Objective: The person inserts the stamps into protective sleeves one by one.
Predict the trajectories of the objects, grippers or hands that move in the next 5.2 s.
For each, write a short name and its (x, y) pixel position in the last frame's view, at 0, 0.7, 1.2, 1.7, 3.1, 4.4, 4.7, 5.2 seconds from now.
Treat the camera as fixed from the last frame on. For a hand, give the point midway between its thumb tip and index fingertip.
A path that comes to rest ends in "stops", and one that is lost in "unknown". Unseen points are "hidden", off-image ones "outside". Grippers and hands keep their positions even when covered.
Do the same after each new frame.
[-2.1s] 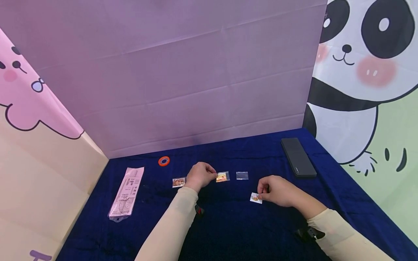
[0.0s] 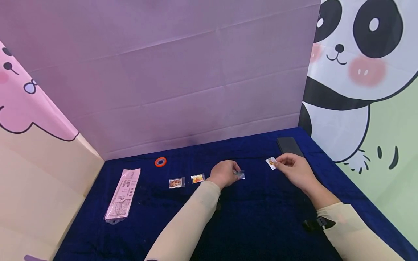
white stamp with brown picture: (272, 163) (271, 163) (267, 163) (255, 157) (225, 155) (223, 157) stops
clear plastic sleeve: (239, 175) (230, 173) (220, 161) (209, 156) (199, 155) (205, 160) stops
left hand: (246, 173) (236, 168) (225, 160) (214, 153) (202, 153) (210, 158) stops
right hand: (281, 162) (278, 160) (273, 158) (262, 153) (235, 151) (233, 153) stops

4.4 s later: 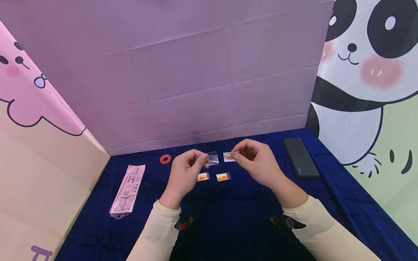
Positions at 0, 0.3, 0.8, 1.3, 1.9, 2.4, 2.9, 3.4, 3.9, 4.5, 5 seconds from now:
white stamp with brown picture: (230, 157) (230, 157) (229, 156) (229, 155) (227, 157) (226, 158) (225, 160) stops
right hand: (240, 153) (240, 153) (239, 153) (240, 153) (238, 154) (237, 155) (236, 157) (236, 158) stops

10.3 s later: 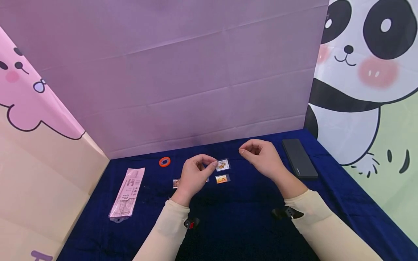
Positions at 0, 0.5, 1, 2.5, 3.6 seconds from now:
white stamp with brown picture: (222, 165) (230, 167) (240, 169) (246, 175) (245, 175)
clear plastic sleeve: (223, 165) (231, 167) (240, 169) (246, 175) (246, 175)
left hand: (225, 162) (232, 163) (242, 165) (249, 169) (225, 168)
right hand: (246, 150) (254, 149) (260, 150) (264, 156) (262, 158)

